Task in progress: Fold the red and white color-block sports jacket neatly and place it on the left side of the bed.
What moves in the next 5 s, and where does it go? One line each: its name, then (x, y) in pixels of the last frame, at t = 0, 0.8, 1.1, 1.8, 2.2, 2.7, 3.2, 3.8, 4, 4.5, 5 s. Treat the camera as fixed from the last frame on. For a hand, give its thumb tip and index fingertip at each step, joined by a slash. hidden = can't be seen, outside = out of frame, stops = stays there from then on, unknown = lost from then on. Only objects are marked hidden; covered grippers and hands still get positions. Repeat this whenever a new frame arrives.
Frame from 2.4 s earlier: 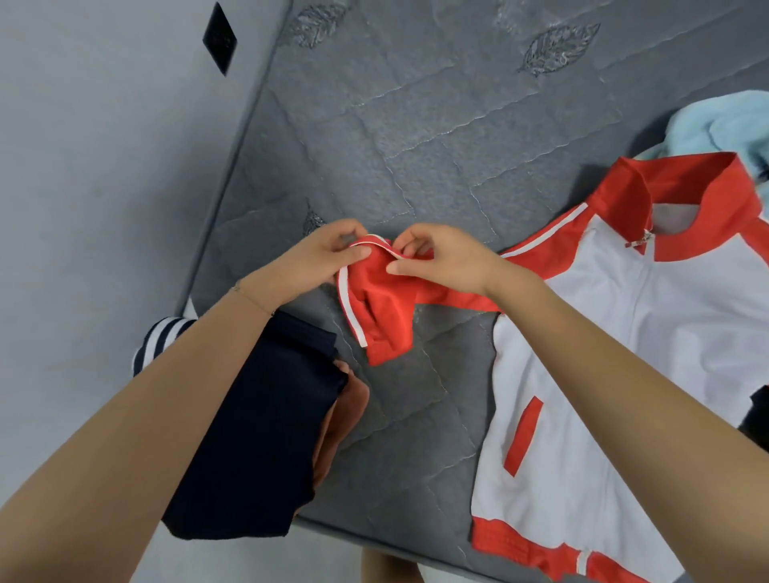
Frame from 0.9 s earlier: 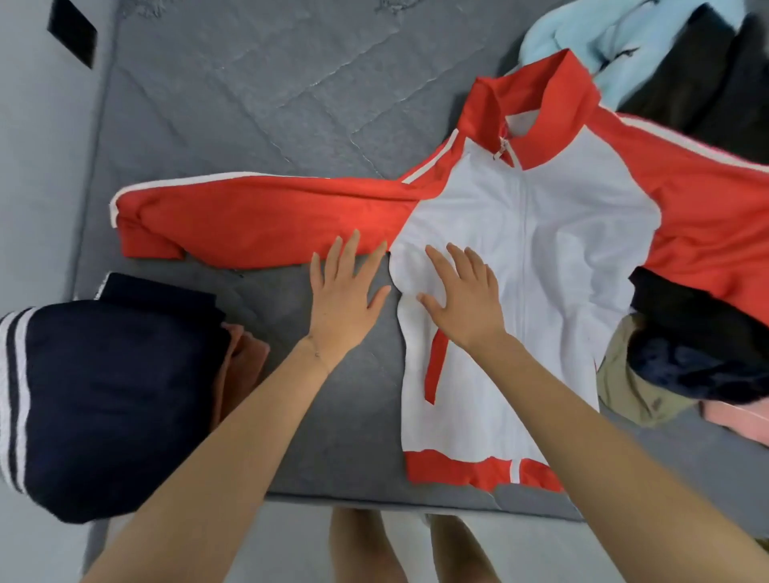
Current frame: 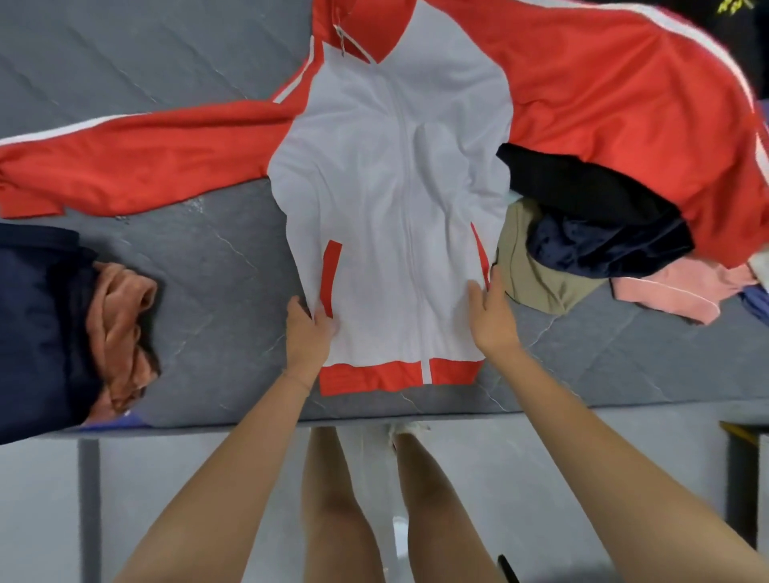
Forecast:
red and white sports jacket: (394, 186) (391, 198) (388, 197) (394, 200) (398, 204) (392, 205) (395, 190) (395, 190) (395, 190) (354, 171) (314, 164)
left hand: (320, 306)/(309, 300) (252, 348)/(253, 345) (316, 342)/(291, 311) (447, 343)/(430, 308) (458, 354)/(446, 312) (416, 320)/(400, 279) (284, 261)/(262, 210) (95, 173)/(51, 112) (46, 172)/(1, 113) (2, 173)/outside outside
right hand: (469, 279)/(490, 266) (461, 320)/(478, 320) (475, 332)/(481, 313) (479, 340)/(471, 351) (518, 361)/(527, 382) (468, 315)/(496, 276) (349, 248)/(368, 195) (152, 165)/(167, 106) (118, 163)/(123, 105) (69, 172)/(67, 114) outside/(10, 122)

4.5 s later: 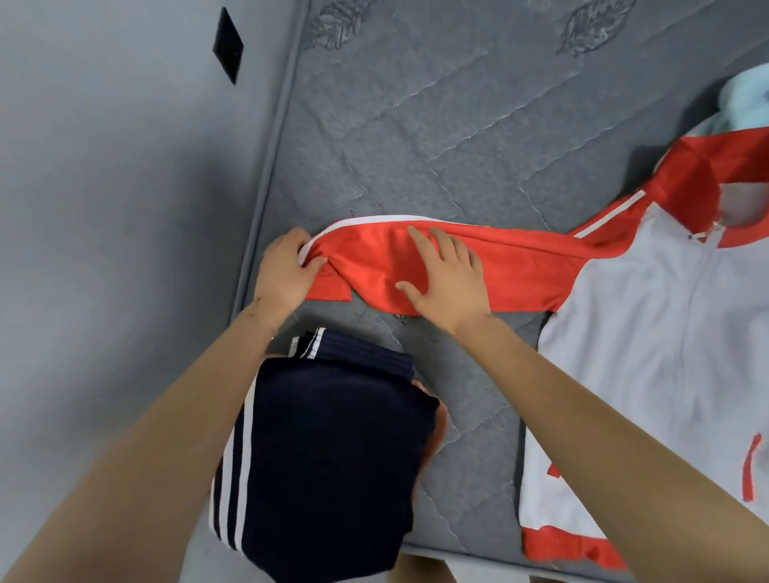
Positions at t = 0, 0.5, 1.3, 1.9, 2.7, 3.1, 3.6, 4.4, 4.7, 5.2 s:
red and white sports jacket: (685, 349) (691, 357) (686, 363) (720, 359) outside outside outside (742, 385) (684, 361) (648, 351)
left hand: (320, 259)/(311, 255) (382, 228)/(372, 228) (715, 312)/(691, 276) (751, 327)/(735, 287) outside outside outside outside (706, 275)/(687, 254) (575, 275)/(551, 234)
right hand: (400, 282)/(415, 225) (365, 340)/(401, 245) outside outside outside outside outside outside (761, 335)/outside (689, 324)/(718, 277)

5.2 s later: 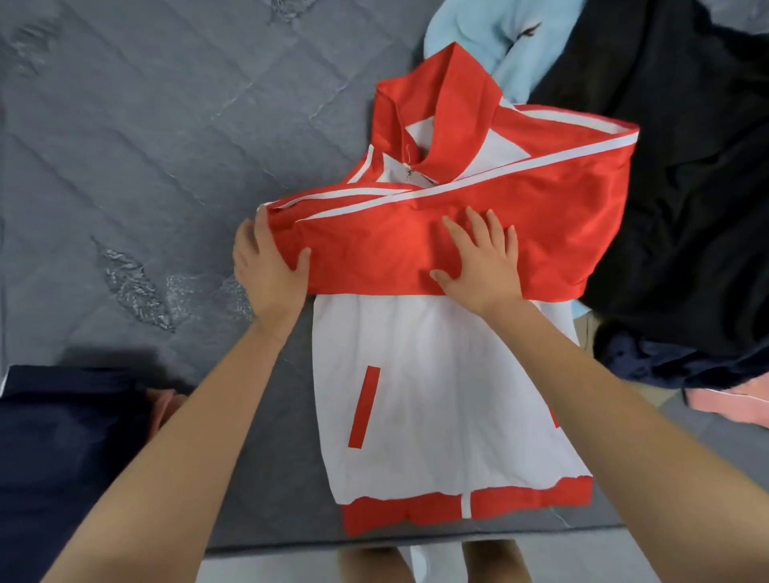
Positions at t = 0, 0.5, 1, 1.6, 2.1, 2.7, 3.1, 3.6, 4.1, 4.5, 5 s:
red and white sports jacket: (439, 301) (441, 297) (441, 297) (441, 305) (447, 320) (436, 254) (435, 229) (428, 212) (434, 210) (422, 207) (414, 207)
left hand: (303, 246)/(265, 212) (347, 355)/(342, 322) (366, 463)/(353, 423) (356, 494)/(347, 480) (355, 482)/(357, 491) (339, 299)/(332, 281) (319, 211)/(303, 198) (303, 152)/(288, 152) (385, 230)/(373, 187) (449, 252)/(435, 203) (444, 236)/(431, 200)
right hand: (434, 268)/(448, 214) (426, 369)/(437, 320) (513, 450)/(516, 399) (540, 454)/(577, 437) (517, 454)/(519, 447) (504, 286)/(509, 287) (515, 174)/(514, 180) (545, 75)/(531, 88) (498, 159)/(533, 108) (546, 176)/(636, 119) (530, 177)/(551, 162)

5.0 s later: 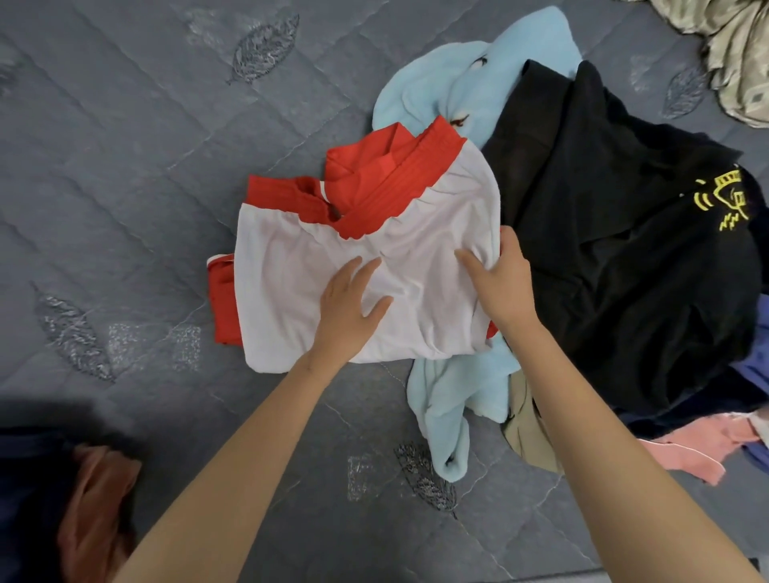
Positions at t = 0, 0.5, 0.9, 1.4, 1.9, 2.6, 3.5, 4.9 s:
red and white sports jacket: (367, 258) (309, 269) (309, 267) (357, 253) (381, 253) (346, 255) (274, 273) (268, 365)
left hand: (387, 294)/(376, 260) (285, 246)/(310, 246) (297, 254)/(345, 264) (341, 258)/(335, 223) (401, 229)/(379, 190) (366, 225)/(384, 221) (243, 286)/(185, 264) (207, 356)/(191, 331)
right hand: (462, 247)/(483, 233) (305, 273)/(326, 229) (319, 275)/(356, 236) (448, 250)/(451, 229) (495, 266)/(502, 250) (395, 243)/(403, 221) (306, 320)/(346, 259) (321, 314)/(390, 305)

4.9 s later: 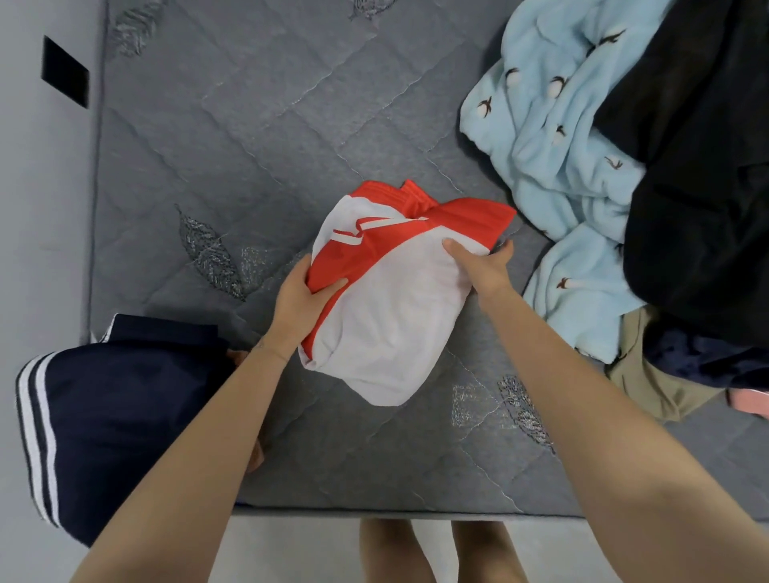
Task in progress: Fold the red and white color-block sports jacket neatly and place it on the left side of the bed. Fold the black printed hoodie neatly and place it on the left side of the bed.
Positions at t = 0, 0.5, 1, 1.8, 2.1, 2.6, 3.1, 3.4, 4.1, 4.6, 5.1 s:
red and white sports jacket: (390, 288) (405, 290) (389, 285) (336, 327) (199, 357) (78, 416) (149, 410) (144, 416) stops
left hand: (345, 271)/(323, 252) (376, 244)/(367, 244) (339, 290)/(309, 285) (256, 360)/(216, 327) (54, 407)/(43, 366) outside (23, 452)/(20, 414) outside outside/(210, 524) outside outside
right hand: (444, 241)/(501, 241) (458, 311)/(488, 300) (436, 273)/(485, 248) (413, 364)/(410, 342) (259, 404)/(280, 376) (110, 474)/(143, 447) (182, 453)/(243, 418) (146, 486)/(234, 415) outside/(467, 579) outside outside

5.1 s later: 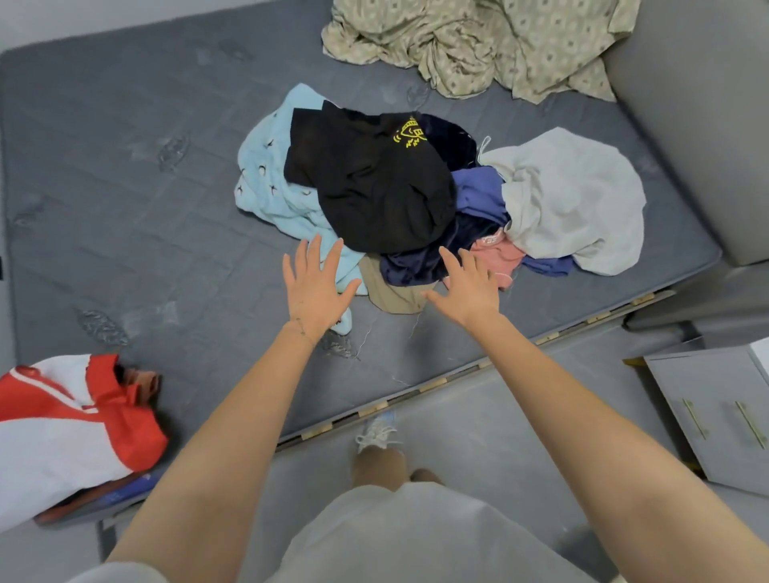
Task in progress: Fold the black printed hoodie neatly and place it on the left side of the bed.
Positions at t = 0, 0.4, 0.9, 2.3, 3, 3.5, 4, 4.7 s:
black printed hoodie: (373, 178) (373, 178) (373, 178) (367, 186) (230, 291) (230, 280) (218, 268) (152, 286)
left hand: (355, 279)/(336, 243) (398, 225)/(379, 191) (421, 202)/(392, 183) (319, 121)/(324, 138) (70, 206)/(79, 235) (70, 209)/(81, 234) (79, 195)/(94, 212) (93, 218)/(92, 218)
right hand: (426, 288)/(446, 245) (462, 243)/(484, 207) (453, 210)/(464, 180) (363, 88)/(405, 98) (187, 159)/(249, 177) (185, 161)/(234, 170) (141, 154)/(180, 156) (85, 171)/(95, 196)

